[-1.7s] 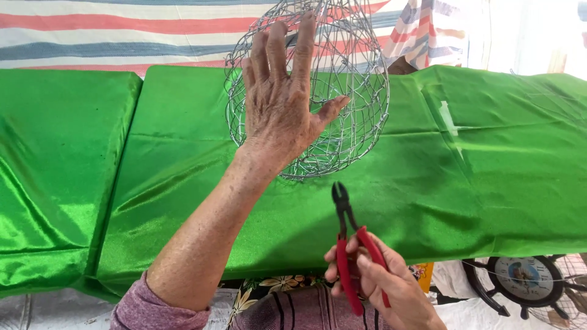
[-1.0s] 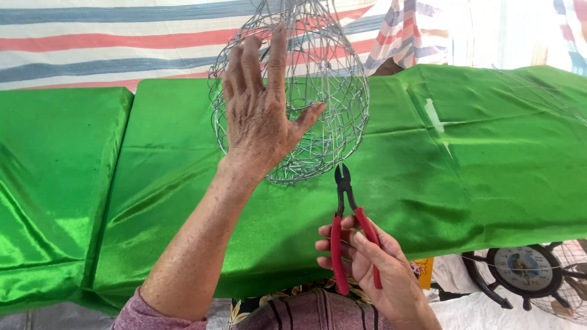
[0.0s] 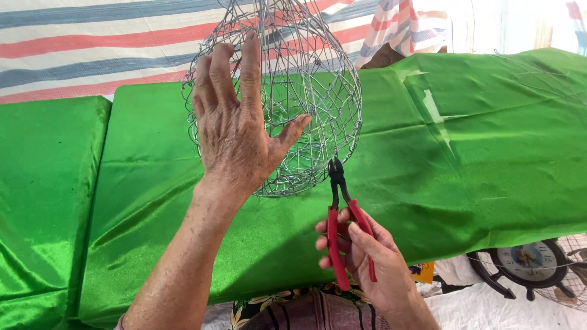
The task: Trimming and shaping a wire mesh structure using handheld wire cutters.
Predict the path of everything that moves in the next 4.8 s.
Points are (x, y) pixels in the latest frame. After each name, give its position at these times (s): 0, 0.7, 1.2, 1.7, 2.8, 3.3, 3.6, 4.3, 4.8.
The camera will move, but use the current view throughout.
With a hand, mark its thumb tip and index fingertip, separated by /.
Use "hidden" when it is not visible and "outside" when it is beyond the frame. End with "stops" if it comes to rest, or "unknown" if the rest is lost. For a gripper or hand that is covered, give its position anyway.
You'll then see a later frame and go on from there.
red-handled wire cutters: (344, 210) (348, 208) (539, 241) (357, 210) (346, 201) (353, 199) (357, 211) (372, 202) (364, 195)
left hand: (311, 112)/(252, 47) (311, 111)/(256, 42) (312, 111)/(252, 44) (310, 110)/(253, 45) (315, 107)/(260, 44) (312, 107)/(261, 35) (313, 108)/(260, 38) stops
right hand: (353, 228)/(337, 221) (356, 223)/(348, 221) (553, 232)/(559, 229) (366, 233)/(347, 227) (355, 221)/(339, 215) (356, 219)/(347, 214) (370, 230)/(352, 224) (383, 220)/(365, 212) (366, 216)/(361, 212)

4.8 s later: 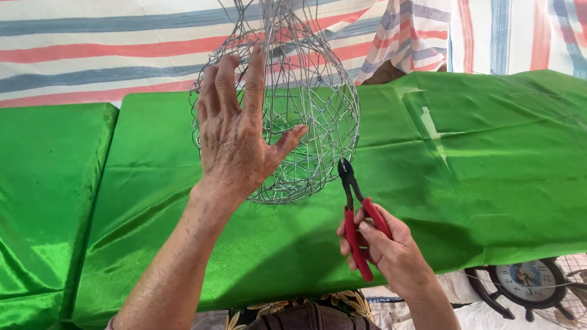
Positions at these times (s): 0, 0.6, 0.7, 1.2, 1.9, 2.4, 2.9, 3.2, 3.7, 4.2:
red-handled wire cutters: (359, 207) (358, 206) (357, 212) (378, 231) (388, 179) (377, 129) (369, 97) (360, 90) (385, 174) (280, 248)
vase-shaped wire mesh structure: (276, 112) (275, 113) (276, 112) (279, 110) (279, 106) (284, 106) (281, 95) (285, 106) (280, 109) (275, 113)
left hand: (306, 122)/(258, 55) (309, 121)/(259, 53) (309, 118)/(258, 52) (278, 106)/(239, 41) (154, 118)/(173, 110) (190, 89)/(223, 99) (179, 95)/(205, 100) (198, 123)/(219, 129) (188, 141)/(202, 130) (221, 165)/(212, 145)
right hand: (360, 227)/(355, 224) (360, 227)/(352, 224) (362, 234)/(349, 226) (386, 253)/(374, 247) (387, 200)/(371, 195) (371, 138)/(373, 130) (363, 98)/(365, 91) (351, 95)/(353, 88) (388, 194)/(376, 192) (288, 265)/(273, 260)

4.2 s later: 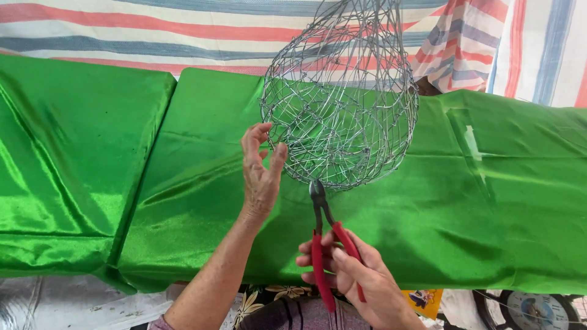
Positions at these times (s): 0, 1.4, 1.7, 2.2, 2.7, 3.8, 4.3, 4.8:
red-handled wire cutters: (328, 234) (327, 230) (341, 251) (378, 249) (362, 246) (360, 234) (476, 129) (439, 143)
vase-shaped wire mesh structure: (340, 105) (340, 107) (339, 106) (339, 109) (339, 107) (338, 100) (358, 77) (358, 77)
left hand: (281, 146)/(270, 127) (289, 158)/(270, 123) (290, 157)/(270, 124) (289, 157)/(270, 125) (289, 158)/(272, 127) (274, 155)/(258, 123) (270, 115)/(244, 83) (360, 71)/(349, 43)
right hand: (336, 251)/(320, 243) (335, 251)/(320, 241) (343, 269)/(337, 266) (385, 270)/(372, 268) (369, 265)/(361, 266) (368, 262)/(353, 253) (474, 154)/(459, 145) (442, 177)/(434, 152)

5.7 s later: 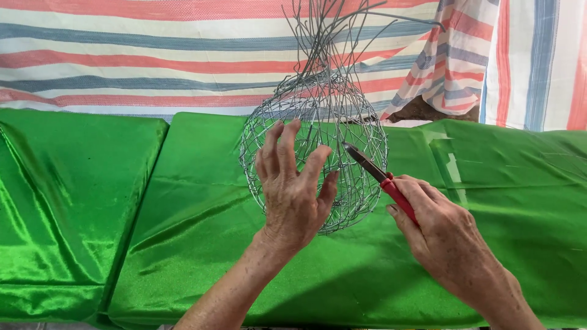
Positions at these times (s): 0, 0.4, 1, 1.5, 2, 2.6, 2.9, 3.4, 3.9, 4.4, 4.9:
red-handled wire cutters: (386, 183) (380, 184) (375, 187) (381, 189) (421, 172) (411, 165) (415, 147) (382, 112) (412, 110) (374, 225) (318, 255)
vase-shaped wire mesh structure: (315, 148) (313, 147) (310, 148) (311, 151) (311, 151) (320, 143) (317, 134) (307, 135) (312, 140) (305, 143) (305, 143)
left hand: (334, 167)/(325, 151) (342, 172)/(331, 163) (336, 174)/(328, 168) (331, 177)/(320, 163) (212, 130)/(233, 131) (233, 127)/(245, 126) (216, 134)/(224, 127) (234, 160)/(234, 151) (256, 171)/(242, 160) (264, 187)/(240, 160) (255, 205)/(253, 194)
right hand: (390, 212)/(390, 183) (380, 215)/(384, 193) (371, 216)/(371, 200) (380, 220)/(389, 190) (410, 186)/(414, 176) (406, 182)/(409, 171) (409, 164)/(415, 149) (375, 119)/(375, 109) (400, 119)/(399, 112) (381, 253)/(367, 236) (327, 275)/(310, 262)

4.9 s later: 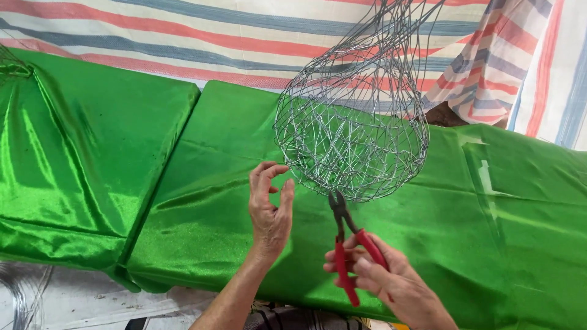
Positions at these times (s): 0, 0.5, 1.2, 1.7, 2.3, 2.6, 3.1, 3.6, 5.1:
red-handled wire cutters: (349, 240) (325, 223) (299, 218) (291, 205) (302, 210) (315, 212) (309, 213) (305, 216) (468, 173)
left hand: (289, 181)/(287, 170) (291, 179)/(293, 170) (272, 153)/(277, 146) (298, 170)/(289, 154) (300, 169)/(294, 162) (295, 169)/(291, 164) (297, 170)/(292, 164) (296, 172)/(291, 167) (273, 88)/(291, 102)
right hand: (358, 260)/(339, 246) (332, 242)/(317, 230) (301, 236)/(290, 223) (287, 221)/(282, 206) (310, 218)/(296, 216) (324, 217)/(302, 225) (313, 227)/(305, 221) (309, 226)/(302, 223) (455, 178)/(463, 171)

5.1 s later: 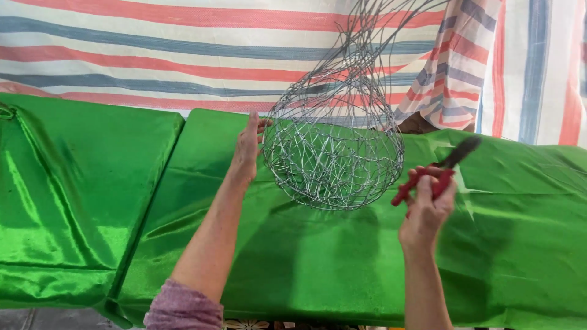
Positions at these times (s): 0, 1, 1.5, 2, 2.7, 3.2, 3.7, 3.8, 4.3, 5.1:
red-handled wire cutters: (437, 171) (437, 135) (400, 240) (358, 232) (361, 223) (366, 225) (357, 234) (357, 231) (357, 235) (366, 231)
vase-shaped wire mesh structure: (334, 135) (337, 137) (345, 141) stops
left hand: (254, 111)/(272, 122) (268, 157)/(278, 167) (310, 144)/(283, 118) (353, 146)/(322, 98) (350, 146)/(314, 97) stops
right hand: (427, 177)/(433, 170) (425, 141)/(427, 132) (408, 261)/(387, 257) (365, 252)/(348, 243) (368, 240)/(355, 238) (374, 241)/(357, 232) (364, 251)/(350, 248) (363, 248)/(351, 246) (366, 252)/(347, 249) (377, 244)/(364, 253)

